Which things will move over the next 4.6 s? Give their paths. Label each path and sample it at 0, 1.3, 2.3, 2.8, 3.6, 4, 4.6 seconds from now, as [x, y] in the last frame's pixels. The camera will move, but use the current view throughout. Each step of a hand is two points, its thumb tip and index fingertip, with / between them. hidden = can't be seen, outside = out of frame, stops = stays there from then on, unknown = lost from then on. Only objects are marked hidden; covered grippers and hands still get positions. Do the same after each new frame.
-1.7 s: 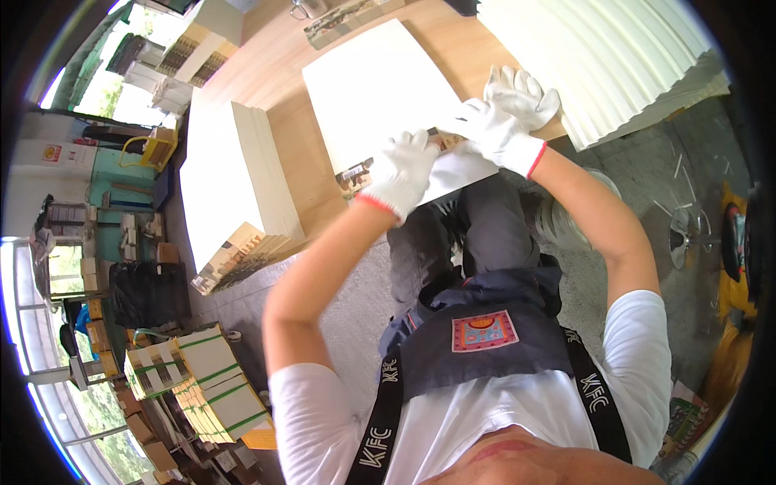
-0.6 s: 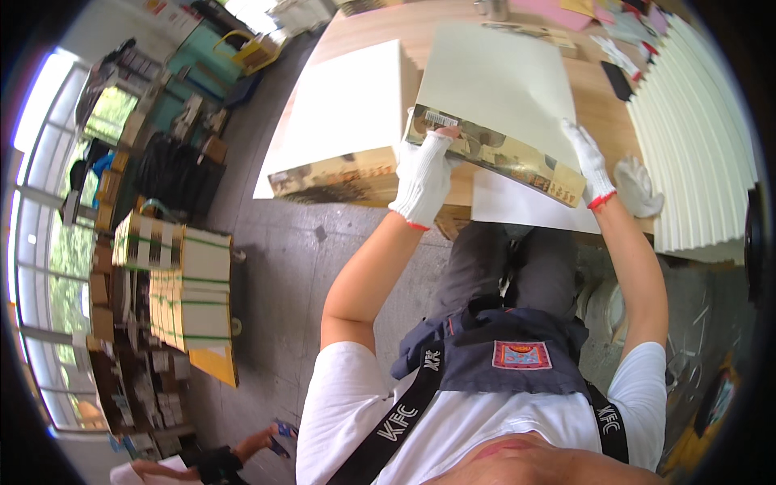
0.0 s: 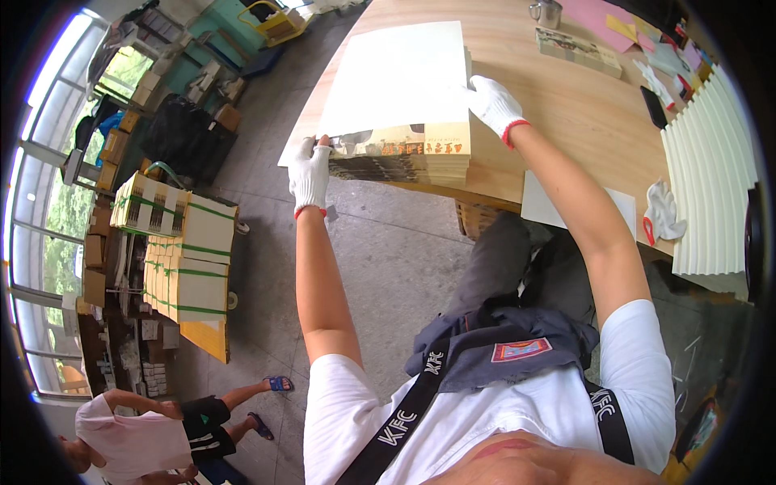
cream paper sheaf with printed binding strip: [398, 85] [428, 75] stops
printed paper strip with white back: [558, 204] [558, 204] [558, 204] [558, 204] [558, 204] [558, 204] [548, 230]
right hand: [452, 88]/[472, 96] [647, 212]/[654, 187] [730, 314]/[740, 303] unknown

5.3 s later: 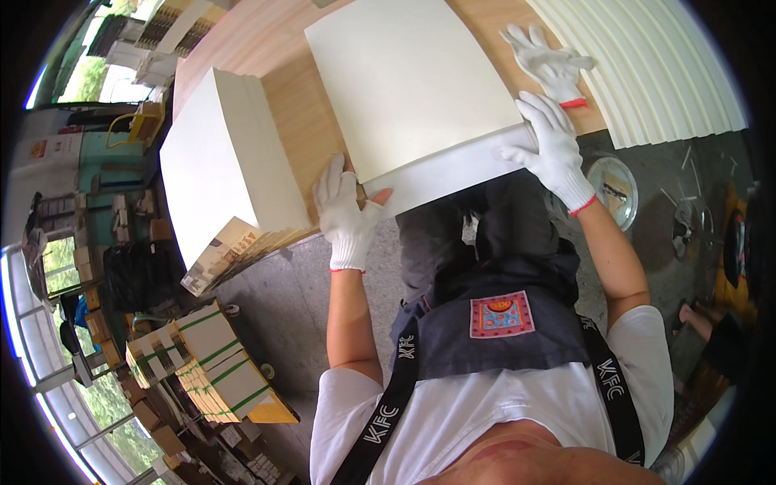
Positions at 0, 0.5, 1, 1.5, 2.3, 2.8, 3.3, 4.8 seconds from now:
sheaf of cream paper sheets: [410, 79] [410, 79] [413, 83] [408, 82] [411, 81] [408, 60] stops
printed paper strip with white back: [449, 172] [449, 170] [449, 170] [449, 171] [448, 170] [455, 163] [460, 161] [423, 138]
left hand: [387, 193]/[352, 169] [348, 105]/[329, 114] [355, 142]/[330, 129] [381, 193]/[354, 170] [376, 193]/[354, 170] [409, 198]/[390, 149] [416, 193]/[408, 146] [390, 141]/[440, 119]
right hand: [504, 150]/[522, 99] [474, 71]/[500, 40] [493, 86]/[506, 48] [505, 147]/[522, 96] unknown

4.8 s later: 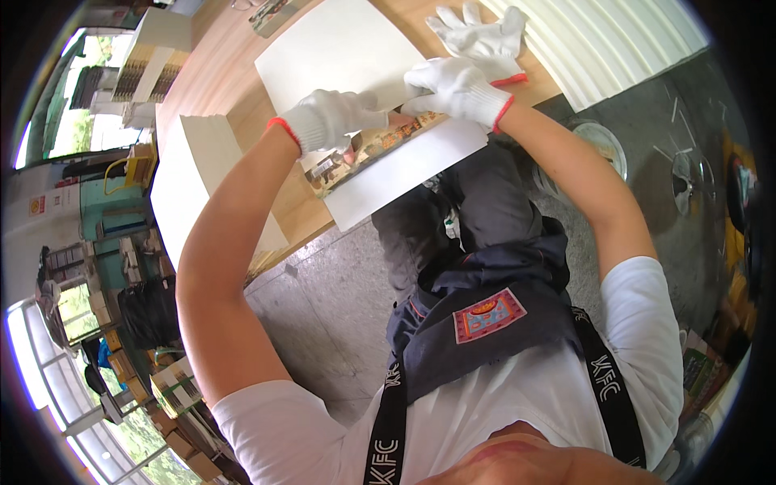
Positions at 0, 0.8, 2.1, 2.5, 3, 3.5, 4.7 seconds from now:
sheaf of cream paper sheets: [342, 61] [342, 61] [342, 61] [342, 61] [351, 73] [304, 102] [180, 223]
white work glove with red cuff: [483, 39] [402, 157] [438, 138] [490, 48] stops
printed paper strip with white back: [376, 144] [363, 154] [377, 146] [372, 134] [382, 128] [328, 130] [219, 258]
left hand: [345, 153]/[390, 122] [371, 135]/[433, 103] [347, 138]/[411, 112] [410, 153]/[421, 132] [322, 157]/[324, 150] [263, 154]/[260, 144] [187, 290]/[180, 287]
right hand: [413, 106]/[424, 96] [424, 140]/[420, 140] [435, 123]/[432, 119] [454, 98]/[438, 73] [445, 83]/[432, 76] [394, 56]/[390, 63] [209, 205]/[226, 174]

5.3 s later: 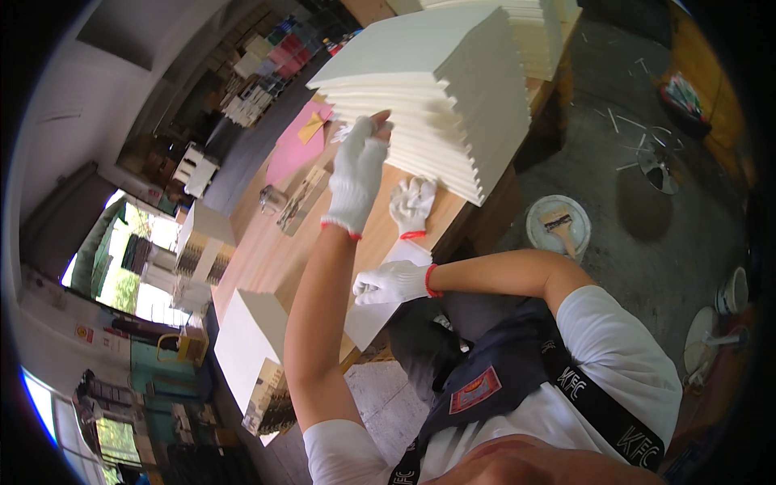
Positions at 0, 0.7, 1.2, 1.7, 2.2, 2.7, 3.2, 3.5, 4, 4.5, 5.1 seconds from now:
sheaf of cream paper sheets: [406, 46] [411, 39] [403, 30] [335, 182] [352, 262] [349, 261] [347, 265] stops
left hand: [379, 134]/[379, 116] [367, 71]/[384, 64] [367, 37]/[381, 39] [265, 241]/[283, 232] [327, 316]/[330, 307] [370, 339]/[346, 334] [372, 337]/[345, 329] [369, 339]/[342, 329] [370, 338]/[342, 328] [389, 337]/[356, 307] [365, 341]/[347, 335]
right hand: [361, 302]/[363, 291] [420, 283]/[422, 283] [431, 280]/[432, 280] [409, 174]/[394, 195] [378, 236]/[401, 225] [419, 256]/[412, 225] [428, 265]/[412, 230] stops

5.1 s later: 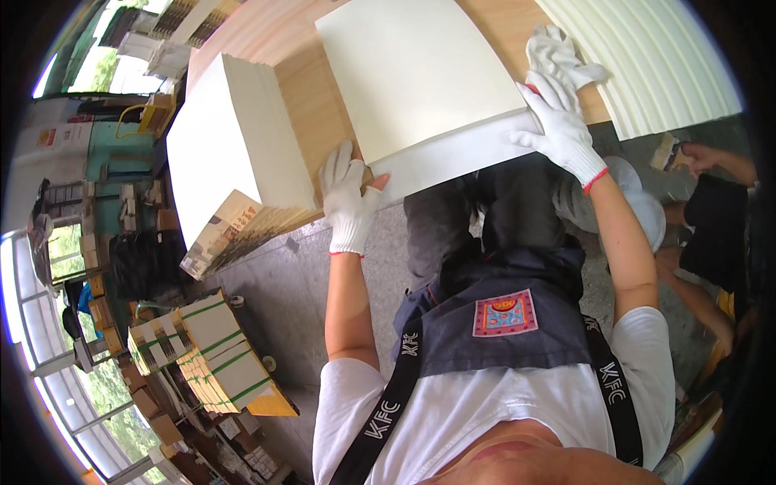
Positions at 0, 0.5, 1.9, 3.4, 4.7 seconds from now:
sheaf of cream paper sheets: [416, 73] [420, 50] stops
white work glove with red cuff: [559, 61] [559, 61] [559, 61] [385, 168] [544, 53]
printed paper strip with white back: [453, 156] [478, 144] [444, 117] [447, 117] [452, 116]
left hand: [381, 178]/[360, 159] [439, 184]/[428, 126] [392, 138]/[373, 138] [474, 111]/[450, 84] [411, 116]/[459, 100]
right hand: [515, 133]/[525, 82] [510, 137]/[519, 82] [480, 98]/[478, 97] [404, 155]/[400, 148] [517, 80]/[513, 69]

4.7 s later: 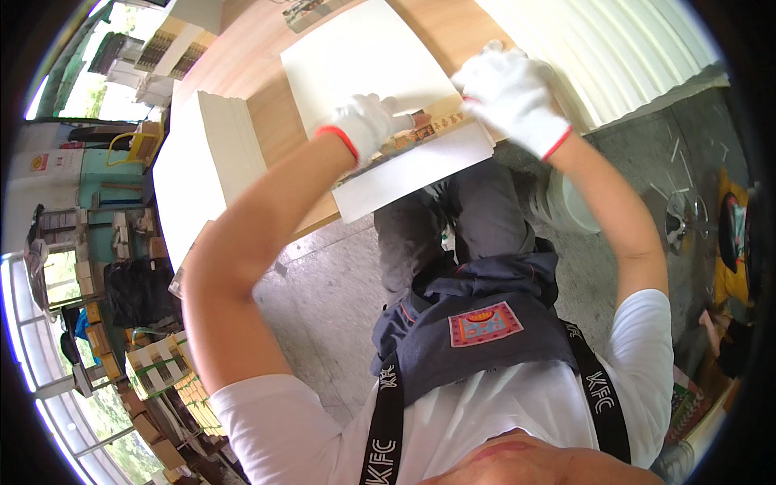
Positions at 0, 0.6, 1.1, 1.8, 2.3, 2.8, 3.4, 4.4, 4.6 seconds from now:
sheaf of cream paper sheets: [367, 73] [374, 78] [345, 80] [170, 187] [187, 185] [177, 186] stops
sheaf of cream paper sheets: hidden hidden hidden hidden hidden hidden hidden outside [401, 24]
white work glove with red cuff: [497, 63] [515, 78] stops
printed paper strip with white back: [406, 136] [392, 135] [358, 127] [200, 243] [208, 237] [190, 261] stops
left hand: [372, 138]/[419, 118] [327, 169]/[336, 164] [288, 141]/[291, 136] [171, 275]/[170, 266] [178, 265]/[173, 260] [405, 51]/outside unknown
right hand: [474, 93]/[470, 82] [470, 110]/[449, 109] [418, 56]/[412, 68] [204, 147]/[226, 132] [212, 163]/[238, 146] [351, 174]/[363, 167] [463, 157]/[458, 156] [513, 96]/[488, 113] [532, 18]/[477, 43]

